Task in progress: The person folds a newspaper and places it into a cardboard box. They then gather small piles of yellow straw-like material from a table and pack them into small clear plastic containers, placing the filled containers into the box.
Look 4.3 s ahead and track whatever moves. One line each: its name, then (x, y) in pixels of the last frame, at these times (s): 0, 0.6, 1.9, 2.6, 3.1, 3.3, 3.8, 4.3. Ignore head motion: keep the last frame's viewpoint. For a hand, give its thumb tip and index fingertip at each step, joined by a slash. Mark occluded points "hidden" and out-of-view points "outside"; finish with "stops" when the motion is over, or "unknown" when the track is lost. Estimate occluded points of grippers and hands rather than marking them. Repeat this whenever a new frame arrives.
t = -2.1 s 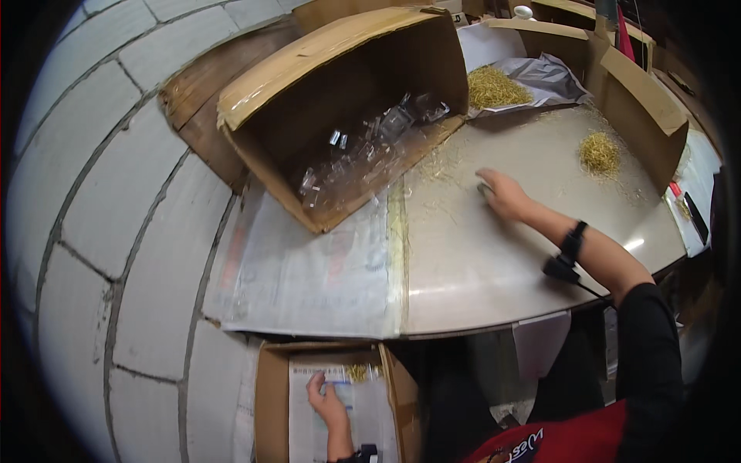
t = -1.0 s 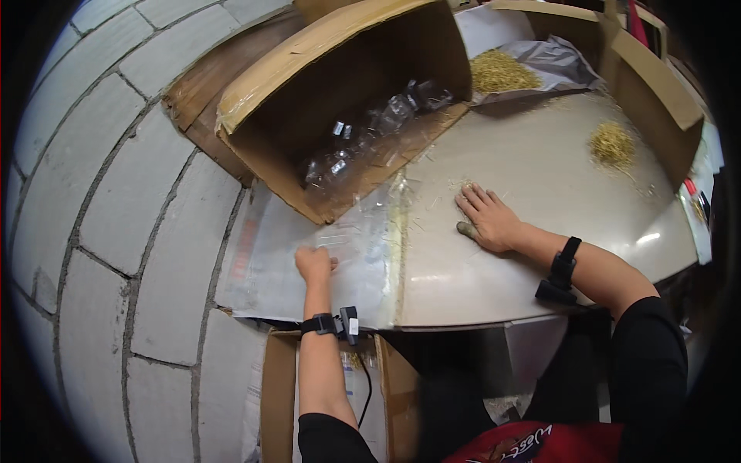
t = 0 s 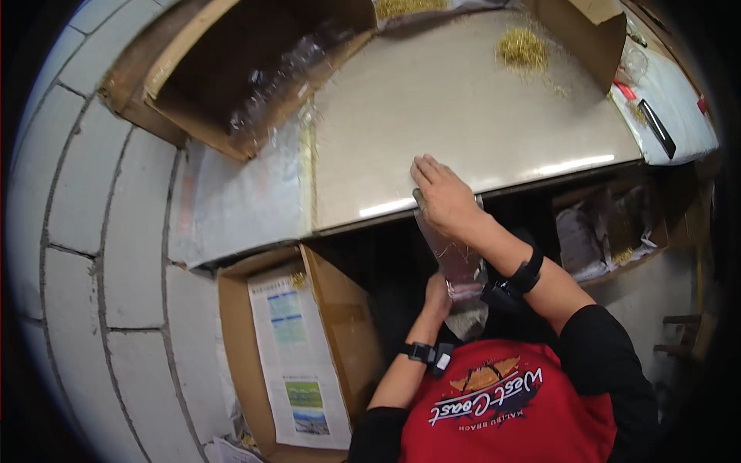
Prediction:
small clear plastic container: (463, 291) (461, 286) (448, 290) (461, 286) (437, 295) (434, 293) (423, 285) (427, 298)
small batch of loose gold pins: (454, 245) (459, 283) (447, 291) (460, 284) (434, 296) (433, 292) (422, 283) (426, 299)
left hand: (444, 264)/(460, 264) (437, 268)/(456, 266) (424, 275)/(443, 275) (439, 268)/(458, 267) (422, 280)/(433, 274) (417, 277)/(428, 269) (429, 300)/(416, 264) (405, 279)/(418, 270)
right hand: (420, 191)/(418, 167) (482, 271)/(461, 254) (452, 148)/(451, 123) (490, 271)/(471, 255) (458, 312)/(438, 291) (455, 302)/(440, 277) (445, 292)/(435, 262) (437, 294)/(416, 276)

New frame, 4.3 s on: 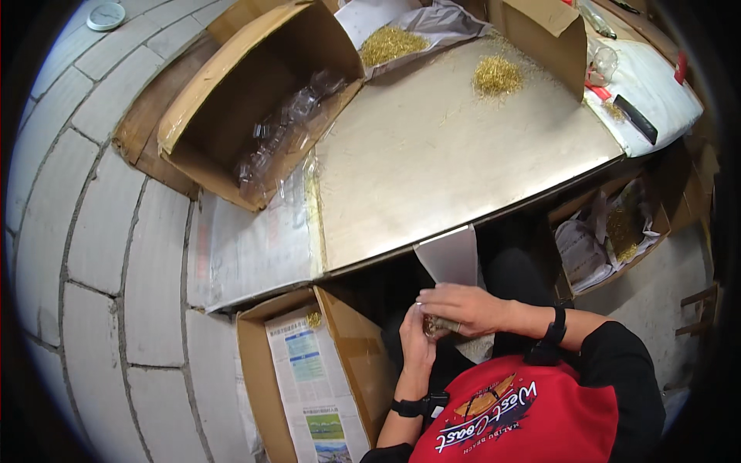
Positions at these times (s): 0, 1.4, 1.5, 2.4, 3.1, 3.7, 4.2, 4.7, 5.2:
small clear plastic container: (438, 323) (445, 319) (455, 318) (466, 322) (444, 305) (407, 304) (305, 338) (294, 330) (304, 319)
small batch of loose gold pins: (437, 324) (445, 320) (454, 318) (465, 324) (445, 306) (406, 306) (305, 339) (294, 330) (306, 318)
left hand: (416, 308)/(428, 299) (426, 311)/(440, 306) (434, 306)/(450, 304) (448, 310)/(462, 308) (429, 294)/(435, 287) (378, 305)/(393, 289) (311, 354)/(293, 332) (279, 336)/(284, 330) (300, 319)/(290, 321)
right hand: (447, 318)/(425, 303) (419, 200)/(403, 184) (435, 190)/(421, 175) (495, 294)/(488, 283) (466, 314)/(452, 292) (463, 297)/(452, 264) (470, 289)/(458, 270) (470, 291)/(454, 277) (471, 297)/(453, 285)

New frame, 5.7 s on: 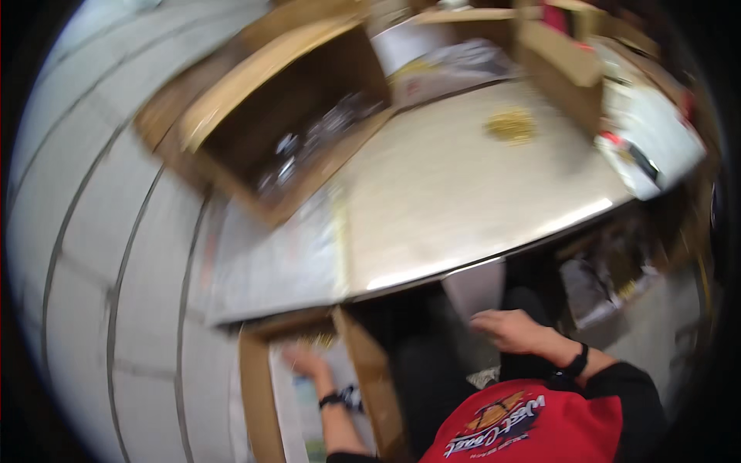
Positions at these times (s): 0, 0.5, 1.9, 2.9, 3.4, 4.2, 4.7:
tangled clump of gold pins: (509, 125) (509, 125) (505, 132) (449, 123) (459, 119) (492, 129) (444, 131)
left hand: (299, 344)/(285, 346) (435, 260)/(426, 247) (414, 260)/(402, 232) (416, 255)/(412, 231) unknown
right hand: (491, 338)/(477, 325) (561, 349)/(562, 342) (503, 138)/(508, 134) (479, 141)/(477, 145) (483, 140)/(481, 141) (503, 148)/(496, 150) (450, 156)/(442, 157)

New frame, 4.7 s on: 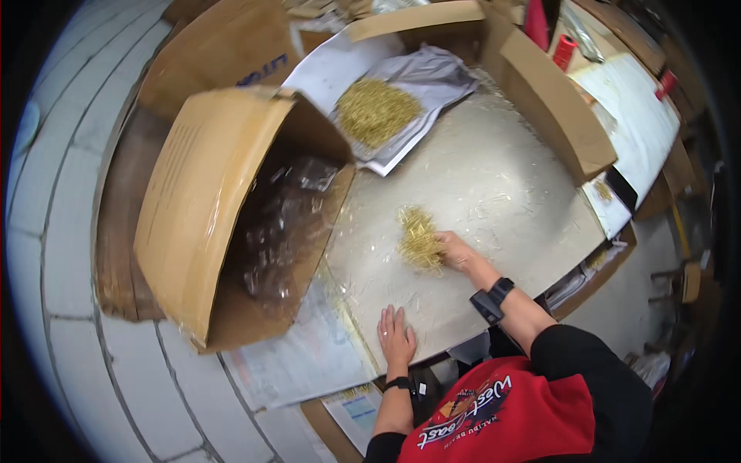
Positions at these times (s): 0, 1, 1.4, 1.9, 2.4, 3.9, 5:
tangled clump of gold pins: (420, 240) (453, 202) (464, 187) (432, 256) (438, 259) (478, 180) (475, 191)
left hand: (410, 331)/(401, 311) (410, 330)/(401, 310) (412, 330)/(403, 311) (406, 320)/(395, 307) (414, 274)/(417, 268) (362, 334)/(343, 329) unknown
right hand: (427, 245)/(417, 241) (461, 208)/(457, 207) (475, 193)/(468, 188) (454, 247)/(442, 250) (466, 256)/(450, 247) (491, 183)/(483, 179) (484, 204)/(479, 200)

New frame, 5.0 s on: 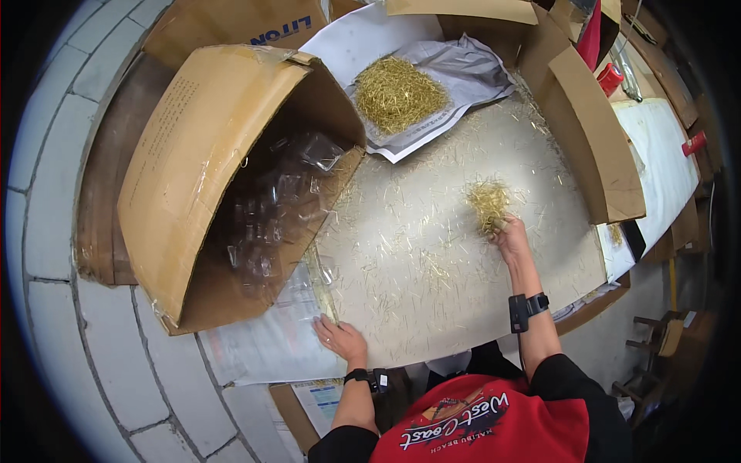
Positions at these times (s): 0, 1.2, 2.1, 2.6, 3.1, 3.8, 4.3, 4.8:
tangled clump of gold pins: (489, 204) (497, 200) (503, 197) (526, 201) (546, 191) (456, 223) (434, 234) (434, 234)
right hand: (494, 220)/(490, 213) (503, 199)/(499, 193) (499, 199)/(496, 193) (532, 201)/(530, 200) (547, 200)/(543, 194) (466, 208)/(464, 207) (467, 240)/(462, 231) (455, 249)/(450, 245)

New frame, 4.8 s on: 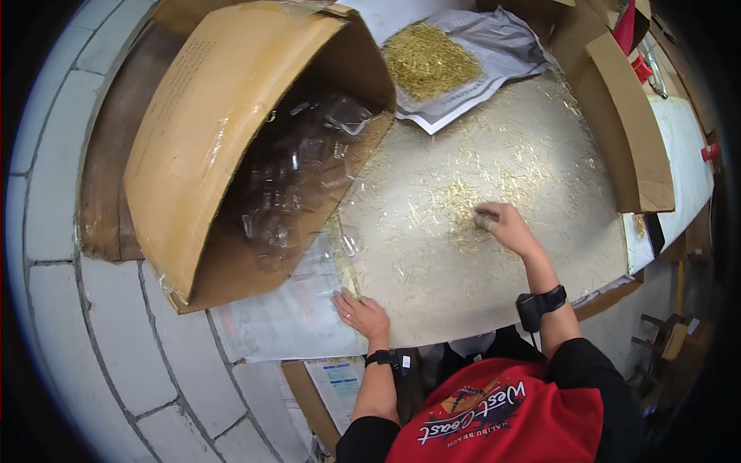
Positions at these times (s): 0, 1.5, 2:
right hand: (486, 222)/(481, 218) (317, 142)/(322, 129) (363, 133)/(365, 121)

